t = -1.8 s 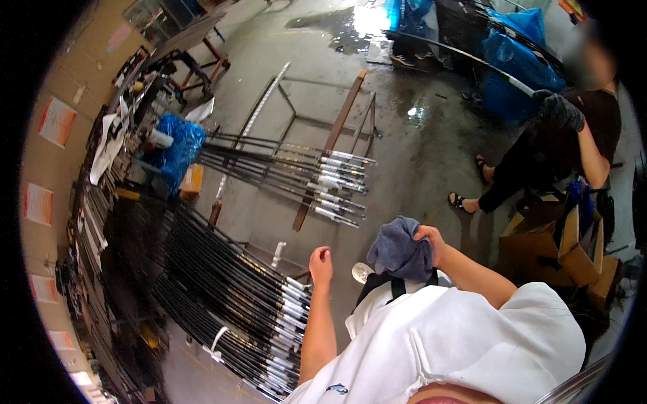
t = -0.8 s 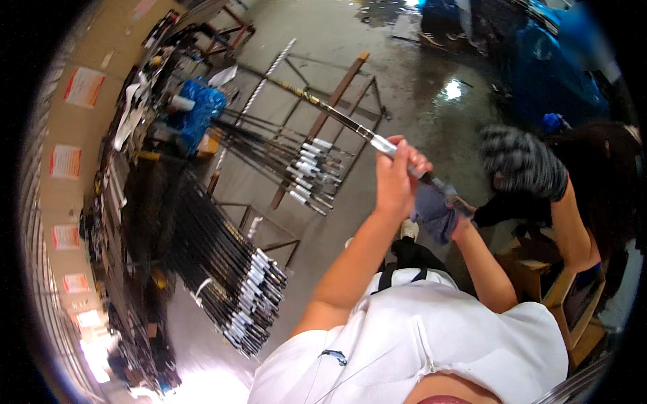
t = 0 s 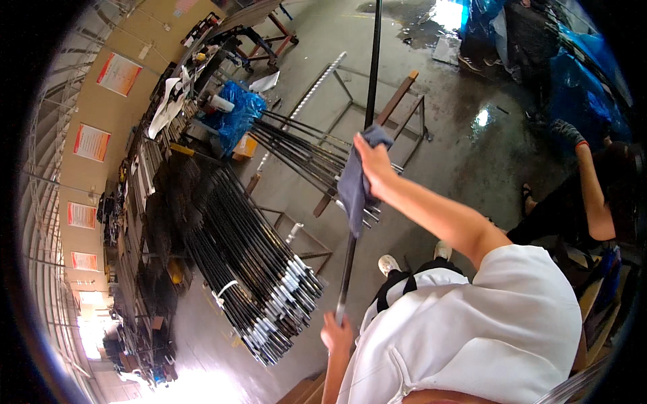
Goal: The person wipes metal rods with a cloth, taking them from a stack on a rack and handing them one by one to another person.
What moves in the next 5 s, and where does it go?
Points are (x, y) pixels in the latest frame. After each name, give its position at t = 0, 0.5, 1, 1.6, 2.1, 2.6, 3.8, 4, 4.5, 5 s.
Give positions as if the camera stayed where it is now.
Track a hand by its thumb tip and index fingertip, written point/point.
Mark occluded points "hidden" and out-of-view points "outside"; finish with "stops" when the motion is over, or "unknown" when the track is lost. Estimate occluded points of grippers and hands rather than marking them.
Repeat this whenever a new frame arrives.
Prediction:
blue-grey cloth: (359, 177) (382, 58) (329, 187) (392, 107) (395, 116) (427, 196) (428, 227) (447, 242) (454, 242) (456, 241)
black rod with white band: (370, 113) (382, 190) (325, 119) (380, 215) (286, 262) (249, 257) hidden hidden hidden hidden
left hand: (345, 315)/(334, 314) (349, 369)/(347, 374) (351, 265)/(352, 272) (342, 367)/(338, 368) (341, 344)/(340, 353) (291, 299)/(289, 304) (333, 251)/(332, 243) (288, 267)/(336, 224) outside (348, 387)/(377, 403)
right hand: (358, 133)/(360, 148) (391, 6)/(381, 24) (315, 174)/(314, 185) (384, 65)/(384, 76) (392, 83)/(388, 88) (415, 168)/(419, 175) (444, 224)/(436, 215) (459, 239)/(453, 233) (468, 241)/(461, 232) (464, 239)/(459, 233)

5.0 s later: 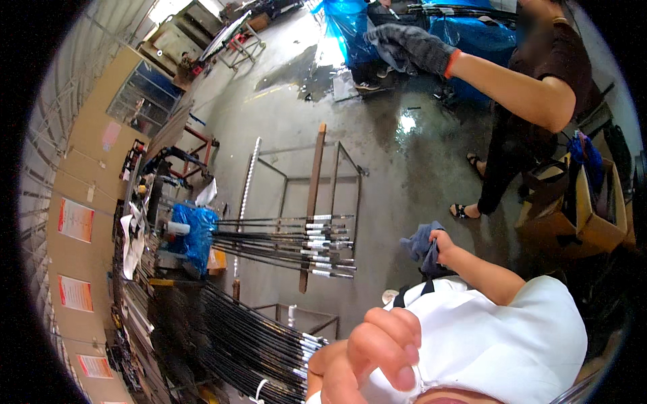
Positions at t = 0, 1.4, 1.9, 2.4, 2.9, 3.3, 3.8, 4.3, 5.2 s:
blue-grey cloth: (424, 245) (423, 216) (353, 233) (332, 220) (316, 200) (299, 88) (285, 162) (321, 285) (320, 216)
black rod with white band: hidden (263, 157) (241, 165) (246, 174) (304, 155) (329, 207) (308, 223) (290, 205) (275, 354)
left hand: (330, 400)/outside (348, 164)/(353, 162) (323, 217)/(313, 206) (316, 256)/(314, 258) (355, 323)/(346, 332) (377, 389)/(378, 397) (379, 352)/(382, 360) (360, 337)/(361, 347) (356, 386)/(358, 391)
right hand: (429, 239)/(422, 238) (430, 204)/(425, 205) (331, 233)/(323, 231) (323, 223)/(325, 239) (299, 182)/(300, 192) (281, 56)/(279, 70) (254, 93)/(248, 112) (297, 266)/(307, 280) (296, 192)/(302, 196)

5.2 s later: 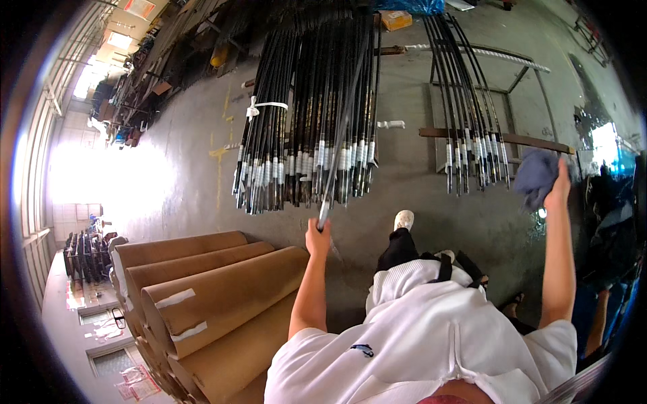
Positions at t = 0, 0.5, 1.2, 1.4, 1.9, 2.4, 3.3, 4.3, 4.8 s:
blue-grey cloth: (536, 177) (530, 238) (510, 229) (515, 252) (508, 285) (500, 307) (542, 202) (622, 189) (495, 214)
black rod with white band: (346, 116) (320, 97) hidden hidden hidden hidden hidden hidden hidden
black rod with white band: hidden hidden hidden hidden hidden hidden (589, 161) (507, 201) (522, 113)
left hand: (328, 221)/(319, 224) (315, 171)/(308, 170) (346, 183)/(344, 173) (381, 187)/(384, 180) (483, 195)/(485, 194) (580, 308)/(571, 316) (513, 229)/(510, 219) (367, 284)/(354, 286) (465, 225)/(454, 221)
right hand: (562, 158)/(552, 158) (552, 213)/(544, 219) (526, 239)/(521, 228) (524, 263)/(520, 251) (514, 292)/(514, 283) (506, 311)/(508, 303) (554, 205)/(542, 198) unknown

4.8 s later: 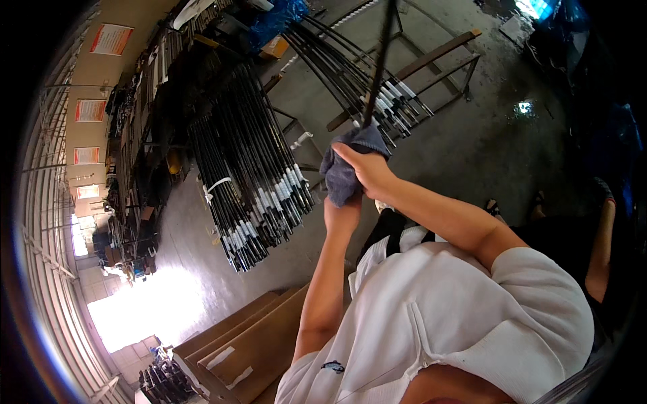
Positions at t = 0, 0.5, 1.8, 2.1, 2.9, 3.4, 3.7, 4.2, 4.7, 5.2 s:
blue-grey cloth: (349, 164) (432, 28) (452, 153) (441, 162) (465, 217) (481, 235) (476, 222) (472, 210) (479, 218) (483, 243)
black rod with white band: (384, 45) (397, 173) (234, 162) hidden hidden hidden hidden hidden hidden hidden
left hand: (357, 185)/(352, 188) (313, 311)/(312, 315) (271, 204)/(259, 204) (282, 208)/(273, 204) (378, 157)/(381, 154) (442, 194)/(445, 196) (419, 185)/(423, 186) (420, 182)/(424, 184) (513, 198)/(512, 204) (572, 170)/(576, 183)
right hand: (336, 146)/(337, 149) outside/(426, 2) (454, 126)/(459, 132) (450, 138)/(445, 141) (477, 214)/(476, 216) (490, 231)/(488, 236) (486, 221)/(484, 224) (480, 209)/(479, 209) (488, 220)/(487, 221) (491, 242)/(491, 243)

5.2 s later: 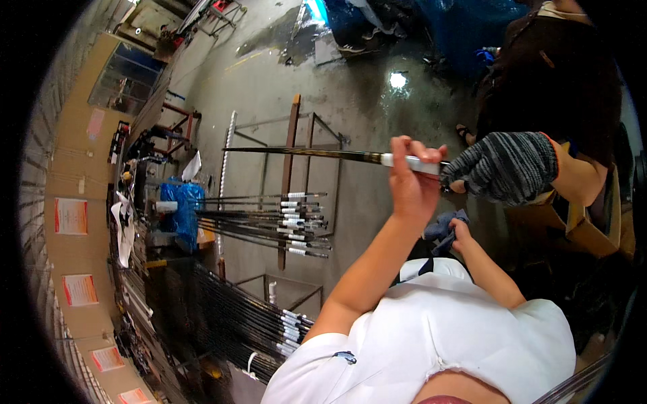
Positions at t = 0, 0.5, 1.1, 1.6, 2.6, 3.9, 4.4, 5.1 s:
blue-grey cloth: (444, 229) (340, 211) (289, 266) (280, 99) (270, 292) (337, 216) (361, 212) (343, 248)
black rod with white band: (323, 154) (264, 168) (251, 161) (306, 213) (229, 214) (253, 346) (252, 341) hidden
left hand: (391, 141)/(409, 139) (323, 236)/(317, 239) (315, 299)/(300, 296) (358, 376)/(355, 382) (313, 313)/(317, 321) (321, 367)/(328, 371) (309, 356)/(306, 360) (307, 351)/(300, 352)
right hand: (448, 222)/(449, 222) (344, 214)/(339, 215) (264, 243)/(274, 254) (253, 72)/(258, 84) (243, 283)/(251, 287) (313, 199)/(317, 202) (336, 198)/(344, 199) (330, 227)/(328, 229)

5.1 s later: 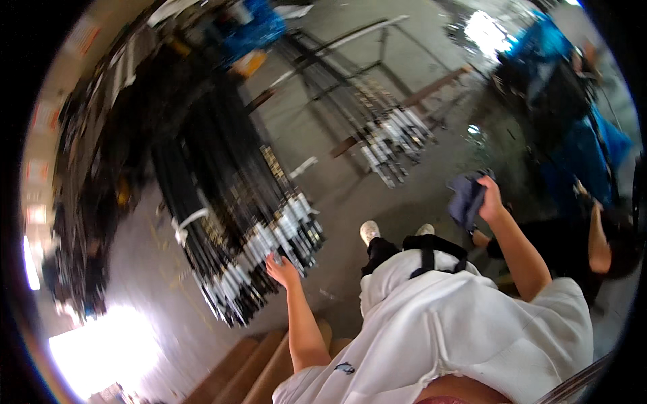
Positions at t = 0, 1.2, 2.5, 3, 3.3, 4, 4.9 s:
blue-grey cloth: (466, 200) (510, 225) (498, 147) (491, 129) (529, 82) hidden hidden
black rod with white band: hidden hidden (540, 93) (506, 102) (490, 154) (417, 172) (506, 149)
left hand: (282, 258)/(272, 254) (507, 185)/(506, 190) (491, 189)/(485, 181) (394, 276)/(379, 281) (339, 325)/(329, 334) (354, 318)/(347, 331) (395, 285)/(388, 302)
right hand: (480, 177)/(470, 176) (522, 217)/(515, 215) (505, 162)/(492, 157) (508, 98)/(497, 108) (544, 59)/(536, 63) unknown

